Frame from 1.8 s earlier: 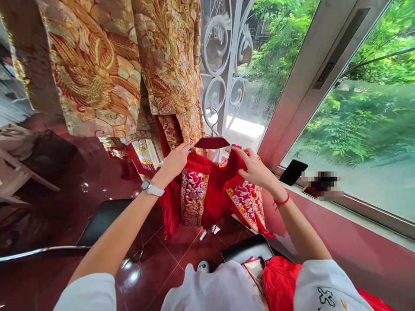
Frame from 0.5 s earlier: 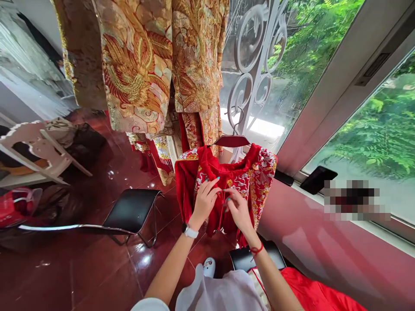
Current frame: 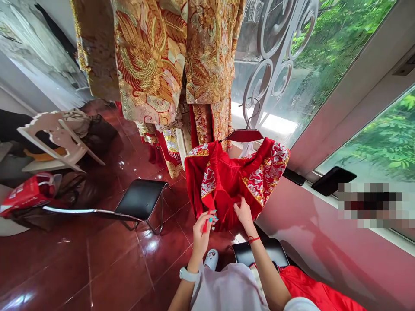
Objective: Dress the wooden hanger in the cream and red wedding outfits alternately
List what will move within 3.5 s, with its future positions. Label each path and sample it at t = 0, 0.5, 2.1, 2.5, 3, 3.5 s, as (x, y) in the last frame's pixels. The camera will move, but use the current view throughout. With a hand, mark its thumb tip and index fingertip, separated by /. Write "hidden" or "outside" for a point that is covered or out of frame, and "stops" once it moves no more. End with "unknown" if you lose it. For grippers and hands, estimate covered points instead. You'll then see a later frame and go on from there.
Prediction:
left hand: (211, 217)/(216, 220) (217, 226)/(219, 229) (220, 213)/(224, 209) (227, 211)/(225, 211) (225, 207)/(228, 209) (225, 213)/(229, 210)
right hand: (235, 203)/(235, 196) (229, 198)/(228, 198) (222, 207)/(230, 212) (229, 197)/(235, 206) (234, 184)/(239, 192) (236, 185)/(239, 196)

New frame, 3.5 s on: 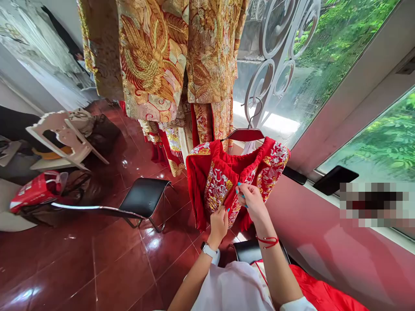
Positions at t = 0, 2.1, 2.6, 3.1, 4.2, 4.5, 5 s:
red embroidered skirt: (232, 180) (231, 194) (228, 196) (228, 191) (236, 187) stops
left hand: (225, 211)/(229, 209) (238, 248)/(240, 267) (201, 151)/(201, 147) (218, 138)/(217, 140) (228, 188)/(224, 179) (250, 192)/(246, 198) (239, 197)/(236, 208)
right hand: (236, 184)/(239, 195) (234, 151)/(237, 157) (230, 166)/(242, 170) (232, 167)/(246, 170) (235, 172)/(247, 177) (235, 168)/(244, 176) (273, 178)/(283, 166)

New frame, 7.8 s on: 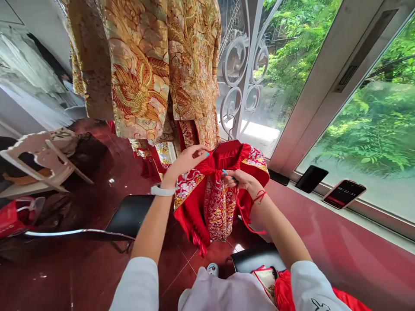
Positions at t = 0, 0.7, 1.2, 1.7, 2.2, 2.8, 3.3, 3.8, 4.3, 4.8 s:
left hand: (208, 156)/(211, 153) (209, 180)/(204, 179) (225, 199)/(225, 212) (225, 182)/(223, 191) (225, 183)/(222, 191) (216, 172)/(222, 167) (214, 159)/(221, 158) (140, 187)/(136, 184) (153, 202)/(152, 200) (211, 181)/(208, 169)
right hand: (218, 173)/(227, 175) (218, 175)/(223, 175) (215, 161)/(218, 163) (215, 166)/(217, 174) (224, 174)/(215, 172) (225, 170)/(221, 175) (229, 174)/(223, 179) (248, 174)/(242, 177) (252, 162)/(246, 160) (250, 160)/(243, 160)

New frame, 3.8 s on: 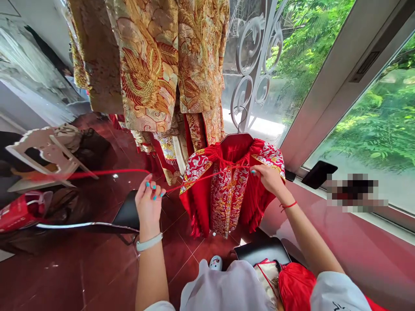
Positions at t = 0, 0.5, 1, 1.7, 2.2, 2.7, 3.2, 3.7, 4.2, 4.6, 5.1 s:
red embroidered skirt: (228, 190) (227, 188) (227, 185) (233, 186) (230, 186) (228, 186) (228, 184) (227, 184) (227, 184) stops
left hand: (149, 181)/(145, 178) (161, 196)/(160, 194) (219, 175)/(216, 163) (233, 178)/(235, 177) (234, 165)/(241, 161) (231, 163)/(233, 165) (222, 159)/(221, 162) (219, 166)/(219, 168) (192, 149)/(191, 146) (190, 146)/(185, 150) (187, 156)/(185, 154)
right hand: (257, 168)/(250, 171) (260, 157)/(253, 154) (258, 155)/(251, 154) (252, 155)/(250, 152) (233, 165)/(232, 168) (235, 162)/(230, 166) (249, 152)/(245, 158) (256, 154)/(255, 164) (262, 167)/(274, 148) (287, 149)/(278, 137) (262, 161)/(267, 144)

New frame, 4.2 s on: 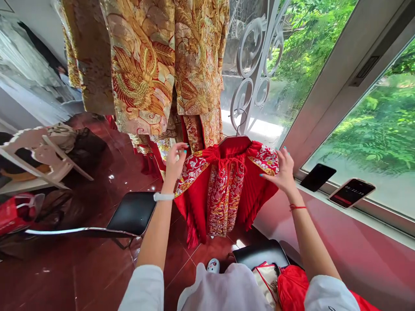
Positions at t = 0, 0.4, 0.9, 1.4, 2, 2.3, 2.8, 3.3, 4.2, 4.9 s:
red embroidered skirt: (226, 188) (227, 184) (225, 185) (226, 187) (231, 187) (231, 185) (228, 186) (224, 184) (222, 179) (231, 177)
left hand: (190, 152)/(189, 149) (188, 150)/(182, 154) (184, 160)/(183, 157) unknown
right hand: (262, 171)/(274, 152) (287, 153)/(277, 140) (261, 165)/(266, 147) (272, 162)/(264, 153) (269, 161)/(269, 150) (274, 164)/(270, 158) (275, 165)/(268, 153) (247, 156)/(243, 150) (256, 154)/(255, 155) (257, 145)/(256, 148)

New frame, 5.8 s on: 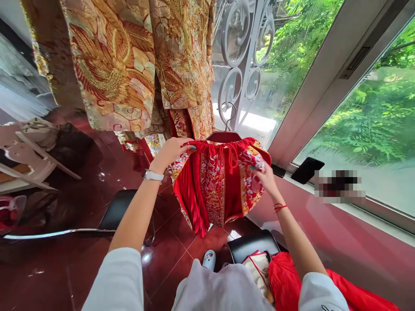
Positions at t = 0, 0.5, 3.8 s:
left hand: (191, 146)/(195, 142) (215, 172)/(207, 162) (222, 225)/(223, 215)
right hand: (252, 170)/(252, 166) (265, 158)/(271, 153) unknown

